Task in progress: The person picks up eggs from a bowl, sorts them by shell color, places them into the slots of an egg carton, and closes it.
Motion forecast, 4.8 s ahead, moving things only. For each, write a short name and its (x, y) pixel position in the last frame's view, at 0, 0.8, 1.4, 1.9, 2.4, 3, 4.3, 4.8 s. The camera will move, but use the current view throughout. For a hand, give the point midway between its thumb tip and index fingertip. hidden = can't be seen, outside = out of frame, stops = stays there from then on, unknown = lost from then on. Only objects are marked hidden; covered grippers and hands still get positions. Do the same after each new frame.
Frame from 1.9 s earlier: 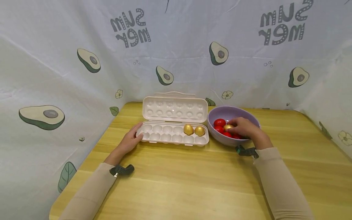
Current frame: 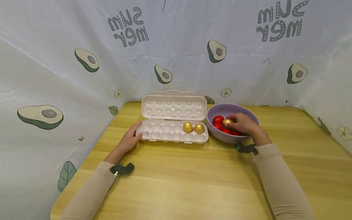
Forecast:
golden egg: (227, 123) (227, 120) (227, 118) (227, 117) (228, 116) (228, 112) (223, 104) (218, 105)
right hand: (233, 123) (232, 121) (232, 119) (233, 117) (233, 116) (233, 111) (229, 102) (224, 102)

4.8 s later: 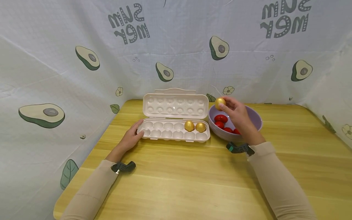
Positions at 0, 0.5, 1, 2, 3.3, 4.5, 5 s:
golden egg: (220, 103) (214, 104) (207, 102) (192, 106) (181, 114) (178, 121) (178, 122)
right hand: (226, 101) (222, 101) (214, 100) (199, 103) (185, 113) (182, 121) (182, 122)

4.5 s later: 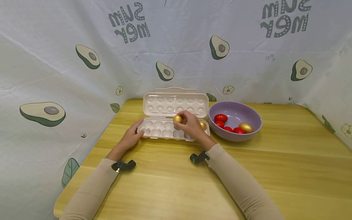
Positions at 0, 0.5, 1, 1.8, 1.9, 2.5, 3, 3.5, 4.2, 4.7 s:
right hand: (182, 120) (182, 121) (181, 122) (181, 124) (181, 124) (181, 124) (181, 123) (182, 119) (204, 101) (219, 97)

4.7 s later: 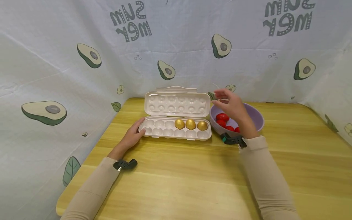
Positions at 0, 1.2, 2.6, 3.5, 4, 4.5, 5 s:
golden egg: (248, 127) (248, 127) (247, 127) (247, 127) (243, 121) (242, 117) (240, 113)
right hand: (220, 97) (246, 115) (247, 125) (247, 125) (247, 122) (246, 119) (245, 114)

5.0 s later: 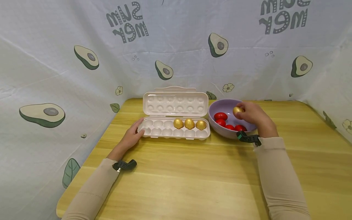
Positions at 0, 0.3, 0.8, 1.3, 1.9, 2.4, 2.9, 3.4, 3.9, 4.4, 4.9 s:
golden egg: (238, 111) (236, 109) (231, 106) (224, 104) (214, 102) (209, 103) (203, 103) (192, 104) (182, 106) (176, 108) (172, 111)
right hand: (243, 112) (240, 110) (236, 106) (230, 104) (221, 103) (215, 102) (208, 102) (197, 103) (187, 106) (181, 108) (177, 111)

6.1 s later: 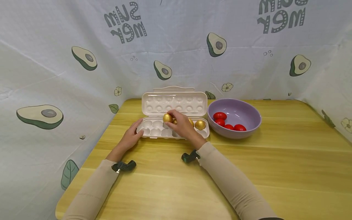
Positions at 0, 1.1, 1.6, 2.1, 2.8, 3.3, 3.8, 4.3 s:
right hand: (172, 118) (171, 122) (171, 123) (172, 124) (171, 123) (171, 123) (174, 116) (185, 106)

